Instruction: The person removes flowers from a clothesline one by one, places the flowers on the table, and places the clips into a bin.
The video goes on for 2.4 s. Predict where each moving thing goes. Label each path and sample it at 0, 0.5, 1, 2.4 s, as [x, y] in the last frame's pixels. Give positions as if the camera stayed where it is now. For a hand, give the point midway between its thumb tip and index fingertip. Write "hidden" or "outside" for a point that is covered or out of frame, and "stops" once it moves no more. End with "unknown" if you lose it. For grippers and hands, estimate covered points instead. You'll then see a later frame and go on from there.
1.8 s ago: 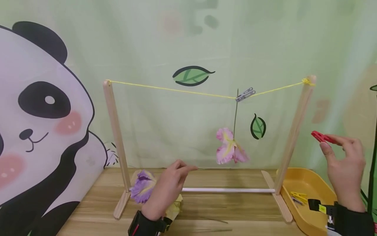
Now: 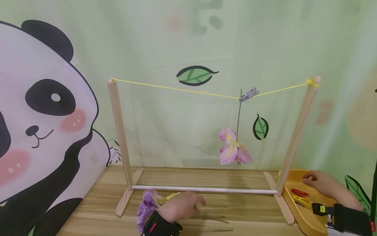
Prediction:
left hand: [199, 201] [210, 190] [211, 168] unknown
right hand: [290, 175] [274, 166] [254, 161] unknown

